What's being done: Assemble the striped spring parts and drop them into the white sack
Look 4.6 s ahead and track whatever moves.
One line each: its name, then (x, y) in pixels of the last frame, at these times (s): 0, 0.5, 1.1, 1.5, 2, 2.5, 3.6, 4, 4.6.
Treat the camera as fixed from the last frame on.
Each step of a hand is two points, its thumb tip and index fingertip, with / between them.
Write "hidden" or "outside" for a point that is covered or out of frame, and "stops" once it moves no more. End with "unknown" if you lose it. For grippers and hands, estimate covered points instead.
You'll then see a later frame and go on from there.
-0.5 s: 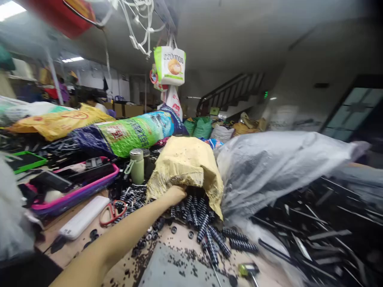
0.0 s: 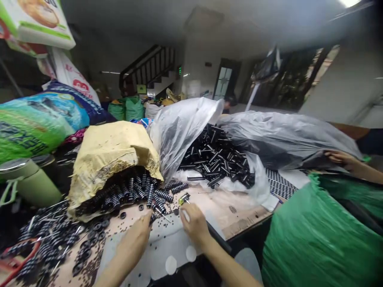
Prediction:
black-and-white striped spring part: (152, 218) (131, 231) (131, 246) (94, 260) (80, 261) (129, 249) (136, 245) (133, 243) (144, 266)
long black plastic housing: hidden (177, 192) (147, 236) (162, 232) (175, 227) (186, 223) (186, 223) (152, 242) (154, 250)
left hand: (147, 224)/(152, 210) (146, 225)/(148, 230) (146, 245)/(144, 232) (104, 247)/(108, 244) (86, 248)/(99, 245) (134, 246)/(139, 230) (145, 239)/(144, 231) (149, 240)/(147, 239) (149, 232)/(155, 229)
right hand: (182, 211)/(179, 209) (178, 190)/(179, 196) (148, 274)/(147, 216) (163, 232)/(169, 206) (141, 203)/(138, 206) (138, 241)/(134, 234) (176, 246)/(169, 238) (148, 281)/(154, 259) outside/(152, 229)

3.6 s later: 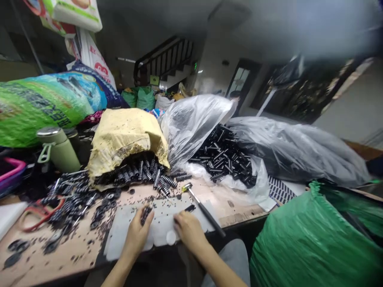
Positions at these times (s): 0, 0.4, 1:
black-and-white striped spring part: (145, 214) (145, 212) (155, 228)
long black plastic housing: (189, 209) (157, 216) (161, 221)
left hand: (154, 211)/(152, 205) (159, 211)/(155, 212) (161, 203)/(164, 204)
right hand: (178, 223)/(173, 215) (155, 242)/(160, 228) (155, 259)/(164, 201)

